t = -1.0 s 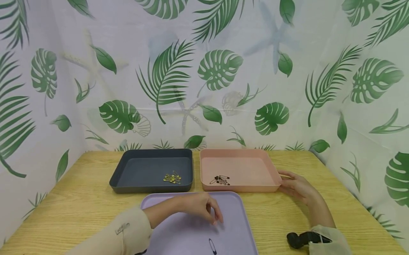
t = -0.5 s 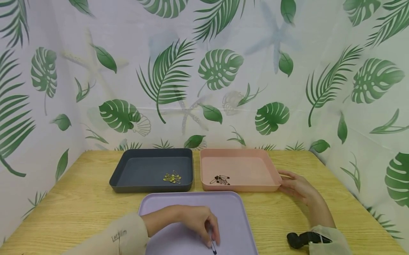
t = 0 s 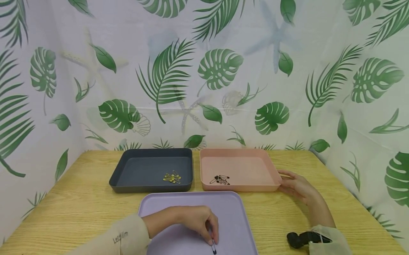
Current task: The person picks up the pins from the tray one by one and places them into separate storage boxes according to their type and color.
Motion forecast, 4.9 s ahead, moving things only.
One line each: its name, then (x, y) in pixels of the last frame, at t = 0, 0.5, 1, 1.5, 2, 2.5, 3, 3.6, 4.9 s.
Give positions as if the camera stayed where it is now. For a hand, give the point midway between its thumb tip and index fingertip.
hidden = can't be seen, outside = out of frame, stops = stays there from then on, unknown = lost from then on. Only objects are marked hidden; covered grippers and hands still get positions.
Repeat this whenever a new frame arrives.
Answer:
black safety pin: (213, 247) (215, 246) (218, 230) (222, 212) (224, 192) (224, 177) (222, 172) hidden hidden
left hand: (219, 233) (219, 233) (222, 220) (224, 203) (227, 187) (226, 172) (226, 168) (226, 167) (217, 183)

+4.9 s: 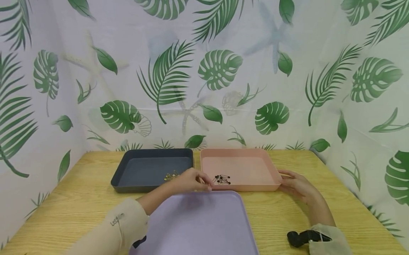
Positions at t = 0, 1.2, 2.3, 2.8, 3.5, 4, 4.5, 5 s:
black safety pin: hidden hidden (192, 235) (192, 237) (201, 222) (205, 219) (205, 217) (207, 211)
left hand: (218, 183) (201, 247) (204, 220) (201, 225) (205, 212) (208, 209) (209, 208) (212, 203)

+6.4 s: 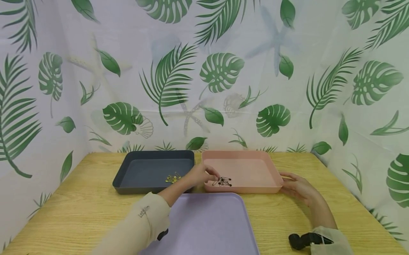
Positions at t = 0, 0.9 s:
black safety pin: (219, 178) (223, 170)
left hand: (224, 174) (226, 165)

